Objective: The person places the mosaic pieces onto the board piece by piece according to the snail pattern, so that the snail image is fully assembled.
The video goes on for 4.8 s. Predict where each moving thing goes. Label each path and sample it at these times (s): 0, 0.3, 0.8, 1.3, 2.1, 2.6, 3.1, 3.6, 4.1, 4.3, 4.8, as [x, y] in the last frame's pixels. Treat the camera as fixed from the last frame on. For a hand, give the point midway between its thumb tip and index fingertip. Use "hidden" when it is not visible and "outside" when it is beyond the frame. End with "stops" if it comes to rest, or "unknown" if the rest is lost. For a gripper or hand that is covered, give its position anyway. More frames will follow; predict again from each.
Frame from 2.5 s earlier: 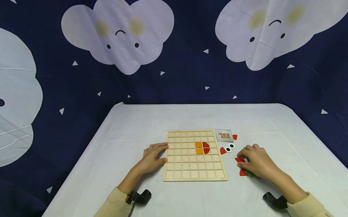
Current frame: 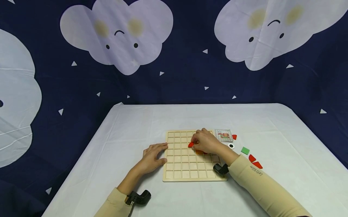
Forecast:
red quarter-circle tile: [242, 172] [242, 172] [242, 172] [242, 172] [242, 172] [242, 172] [242, 172] [241, 173] [235, 167] [223, 160] [197, 149]
right hand: [192, 147] [192, 147] [191, 146] [191, 146] [220, 145] [237, 161] [244, 173] [242, 176] [236, 169] [225, 162] [199, 152]

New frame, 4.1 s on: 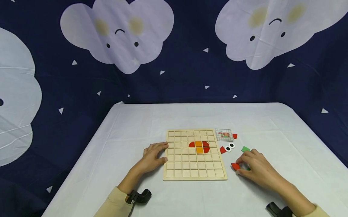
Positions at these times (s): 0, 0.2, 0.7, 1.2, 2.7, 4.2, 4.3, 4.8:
red quarter-circle tile: [235, 166] [224, 159] [198, 148] [192, 149] stops
green square tile: [246, 149] [246, 149] [246, 149] [246, 149] hidden [245, 149] [245, 149] [229, 147]
right hand: [237, 168] [226, 161] [200, 151] [194, 151] [222, 145] [246, 151] [246, 151] [231, 148]

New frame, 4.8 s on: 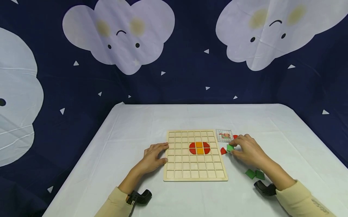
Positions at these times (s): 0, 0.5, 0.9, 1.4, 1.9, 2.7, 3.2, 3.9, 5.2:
green square tile: [230, 148] [209, 153] [202, 157] stops
right hand: [232, 149] [211, 154] [203, 158] [201, 159] [202, 159] [227, 146] [235, 142] [223, 152] [223, 154]

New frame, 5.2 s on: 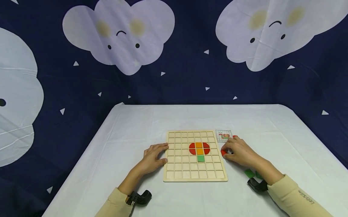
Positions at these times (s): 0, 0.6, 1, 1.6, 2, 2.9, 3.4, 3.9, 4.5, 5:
red quarter-circle tile: [223, 153] [211, 155] [208, 157] stops
green square tile: [250, 174] [250, 174] [250, 174] [250, 174] [250, 174] [250, 174] [250, 174] [250, 174] [250, 173] [238, 163]
right hand: [223, 154] [212, 157] [207, 159] [208, 159] [208, 158] [229, 153] [242, 159] [248, 174] [249, 175] [238, 165]

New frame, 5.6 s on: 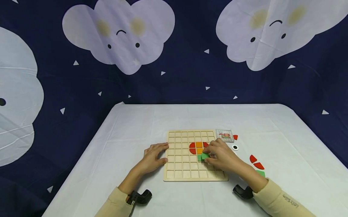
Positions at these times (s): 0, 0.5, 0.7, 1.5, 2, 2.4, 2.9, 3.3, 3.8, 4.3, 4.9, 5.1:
green square tile: [205, 156] [194, 156] stops
red quarter-circle tile: [253, 159] [253, 159] [253, 159] [253, 159] [253, 159] [253, 158] [253, 158] [253, 158] [253, 157] [229, 150] [192, 155] [187, 157]
right hand: [205, 157] [193, 158] [192, 159] [193, 158] [216, 152] [237, 154] [251, 158] [255, 160] [255, 160] [232, 152] [194, 158] [189, 159]

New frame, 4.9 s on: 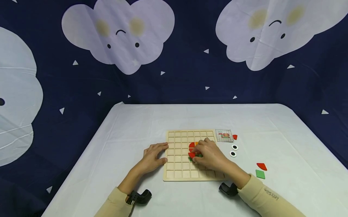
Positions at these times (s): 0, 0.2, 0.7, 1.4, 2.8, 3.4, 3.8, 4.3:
red quarter-circle tile: [192, 155] [187, 157] stops
green square tile: [260, 174] [260, 174] [260, 174] [260, 174] [261, 174] [260, 174] [253, 170] [213, 158]
right hand: [194, 158] [189, 159] [187, 160] [190, 158] [257, 175] [259, 175] [251, 171] [213, 159]

